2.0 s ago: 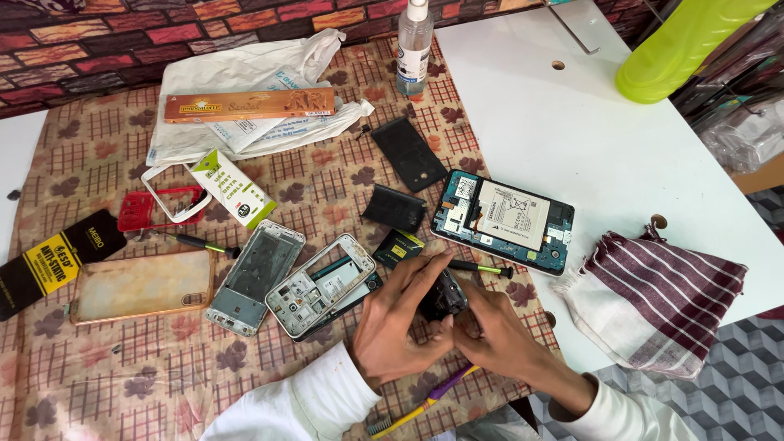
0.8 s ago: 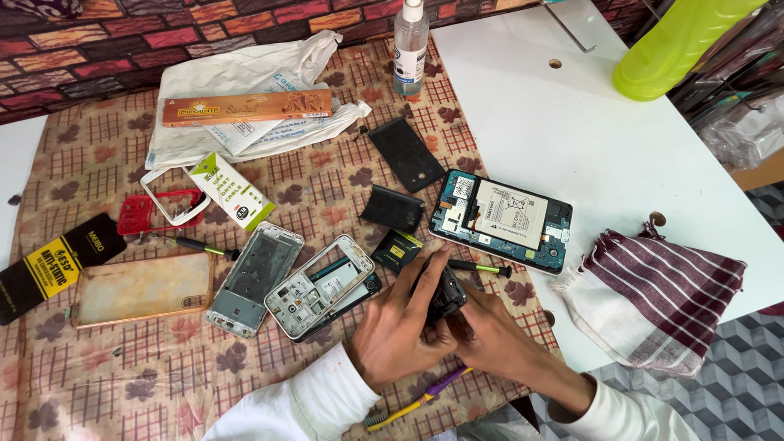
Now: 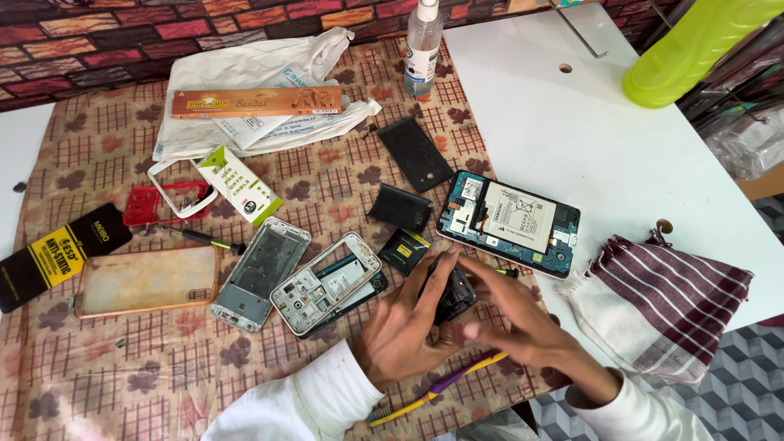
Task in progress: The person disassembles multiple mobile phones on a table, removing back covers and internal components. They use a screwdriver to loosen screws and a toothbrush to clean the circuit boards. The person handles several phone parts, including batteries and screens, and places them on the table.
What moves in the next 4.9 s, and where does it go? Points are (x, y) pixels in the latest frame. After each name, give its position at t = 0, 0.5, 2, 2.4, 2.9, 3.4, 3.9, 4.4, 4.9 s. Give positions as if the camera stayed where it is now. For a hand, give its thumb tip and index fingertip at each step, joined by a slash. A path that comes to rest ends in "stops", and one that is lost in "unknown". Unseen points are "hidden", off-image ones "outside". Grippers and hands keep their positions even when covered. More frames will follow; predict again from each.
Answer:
black phone housing: (450, 293) (448, 290) (440, 277) (434, 271) (426, 268) stops
blue circuit board: hidden hidden (462, 288) (461, 286) (465, 288) (462, 292) (461, 308) (464, 313) (464, 315)
left hand: (456, 324)/(446, 243) (448, 333)/(430, 236) (434, 301)/(443, 261) (417, 290)/(428, 262) (414, 283)/(435, 260) (438, 301)/(432, 280) (435, 307)/(432, 277) (434, 294)/(424, 273) (432, 293)/(424, 277)
right hand: (463, 328)/(460, 256) (460, 314)/(452, 259) (477, 260)/(455, 232) (481, 255)/(457, 229) (471, 256)/(453, 237) (462, 269)/(462, 253) (463, 276)/(467, 262) stops

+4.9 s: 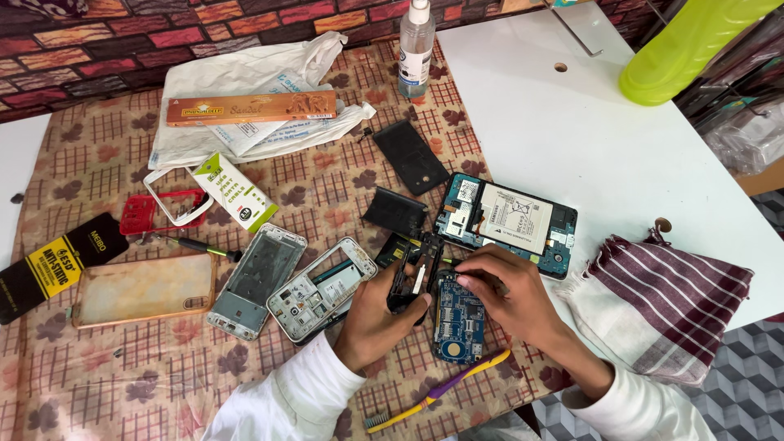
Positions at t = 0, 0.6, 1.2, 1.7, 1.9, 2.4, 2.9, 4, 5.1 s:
black phone housing: (415, 273) (413, 272) (420, 275) (425, 280) (426, 282) (424, 280) (428, 283) (436, 288) (402, 218)
blue circuit board: (459, 318) (456, 329) (458, 332) (462, 328) (462, 330) (460, 330) (461, 333) (457, 298) (398, 209)
phone screen assembly with silver back: hidden hidden hidden hidden hidden hidden hidden (469, 336) (464, 320)
left hand: (426, 297)/(418, 281) (426, 299)/(418, 285) (435, 306)/(429, 285) (443, 311)/(435, 285) (445, 315)/(440, 288) (445, 315)/(440, 282) (447, 319)/(443, 287) (458, 320)/(466, 284) (396, 210)/(373, 170)
right hand: (461, 281)/(458, 268) (462, 292)/(455, 279) (463, 300)/(450, 277) (468, 303)/(454, 277) (466, 303)/(453, 276) (461, 303)/(454, 272) (460, 303)/(455, 275) (477, 270)/(480, 255) (464, 283)/(464, 274)

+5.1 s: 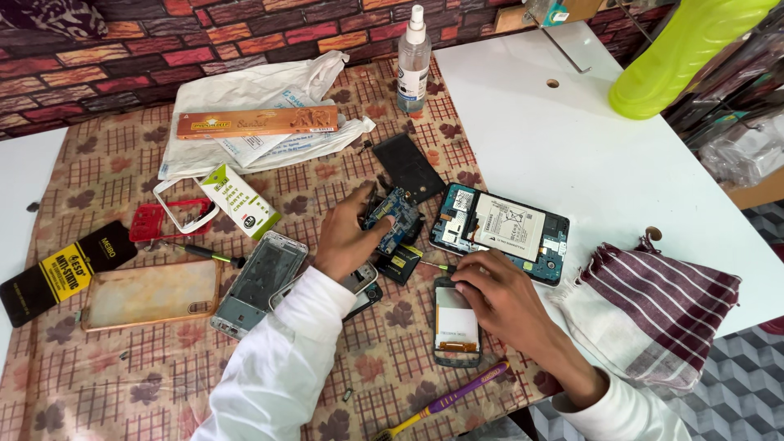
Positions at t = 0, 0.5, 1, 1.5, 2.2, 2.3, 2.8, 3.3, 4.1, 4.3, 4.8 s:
black phone housing: (397, 225) (400, 221) (368, 227) stops
phone screen assembly with silver back: (457, 322) (458, 318) (459, 313) (458, 316) (448, 309) (447, 308) (422, 295) (407, 269) (393, 216) (394, 214) (386, 215)
black and green screwdriver: (443, 267) (443, 267) (459, 267) stops
left hand: (392, 217)/(370, 179) (387, 213)/(380, 183) (476, 346)/(445, 280) (469, 350)/(460, 286) (461, 339)/(441, 268) (456, 340)/(439, 270) (439, 335)/(411, 250) (420, 304)/(396, 229) (401, 236)/(387, 187) (400, 233)/(391, 188) (434, 262)/(426, 268)
right hand: (458, 288)/(457, 279) (458, 290)/(458, 283) (473, 274)/(472, 265) (470, 274)/(472, 266) (471, 276)/(469, 266) (471, 282)/(466, 266) stops

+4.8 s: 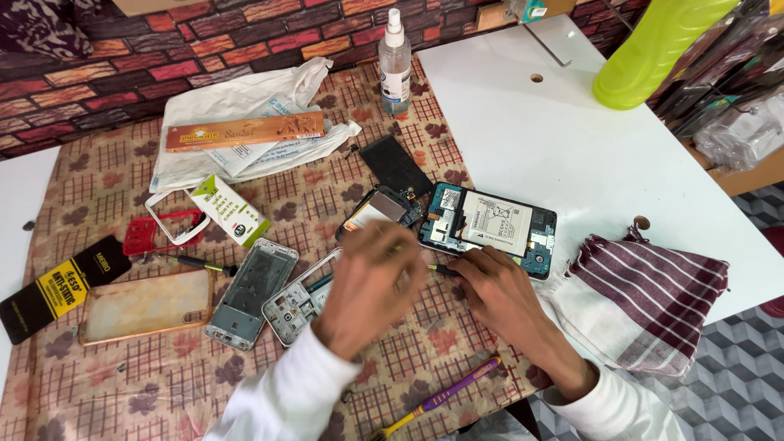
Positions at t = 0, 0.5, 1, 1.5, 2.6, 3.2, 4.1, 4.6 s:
black and green screwdriver: (446, 269) (445, 270) (426, 280) (424, 281) (445, 279) stops
white phone midframe: (306, 300) (306, 300) (306, 300) (306, 300) (294, 302) (319, 299) (320, 290) (324, 293)
left hand: (418, 264)/(410, 269) (482, 433)/(465, 431) outside outside (362, 281)/(357, 271) (406, 336)/(399, 329) (304, 342)/(330, 244) (346, 338)/(361, 248)
right hand: (465, 283)/(454, 266) (463, 283)/(453, 266) (457, 285)/(449, 271) (454, 286)/(446, 273) (453, 278)/(454, 251) (488, 269)/(472, 187) (480, 264)/(475, 190) (481, 259)/(476, 192)

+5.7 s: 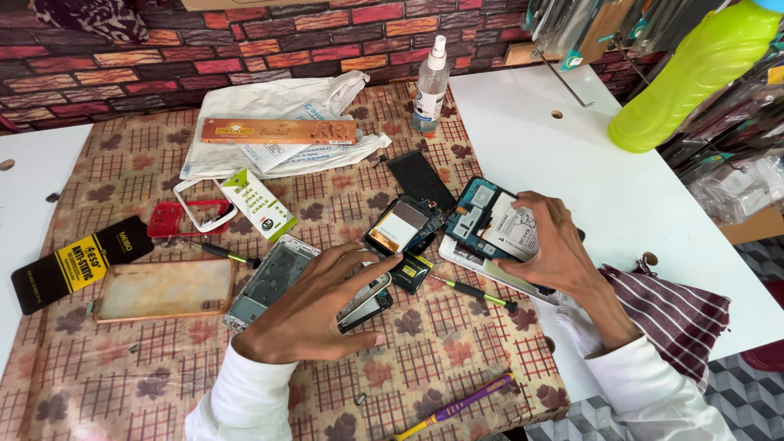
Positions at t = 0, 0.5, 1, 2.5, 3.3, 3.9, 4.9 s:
opened tablet with white battery: (511, 235) (512, 225) (445, 327) (441, 344) (448, 354) stops
black and green screwdriver: (475, 293) (475, 293) hidden (466, 286) (474, 280) (588, 338) (580, 344)
white phone midframe: (356, 295) (354, 297) (350, 286) (335, 294) stops
left hand: (375, 344)/(396, 254) (375, 346)/(398, 256) (377, 351)/(396, 259) (379, 347)/(392, 313) (397, 367)/(412, 316) (422, 401)/(428, 307) (421, 414)/(429, 308)
right hand: (502, 264)/(518, 205) (502, 259)/(528, 205) (453, 374)/(443, 311) (487, 292)/(476, 281) (484, 288)/(487, 277) (599, 338)/(599, 334) (560, 344)/(551, 336)

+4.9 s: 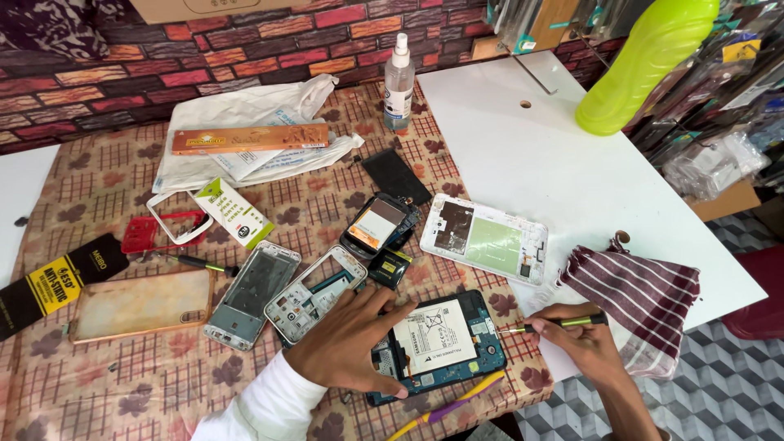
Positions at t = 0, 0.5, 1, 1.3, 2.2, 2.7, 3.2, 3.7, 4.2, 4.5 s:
black and green screwdriver: (557, 323) (565, 323) (521, 411) (507, 420) (464, 416) (513, 426) (498, 422) (493, 416) (532, 294) (481, 246)
right hand: (540, 325)/(531, 318) (543, 329)/(535, 322) (488, 407)/(483, 392) (475, 409)/(471, 394) (461, 434)/(458, 415) (504, 412)/(503, 403) (487, 418)/(488, 405) (481, 421)/(481, 410) (507, 305)/(512, 305) (475, 263)/(493, 266)

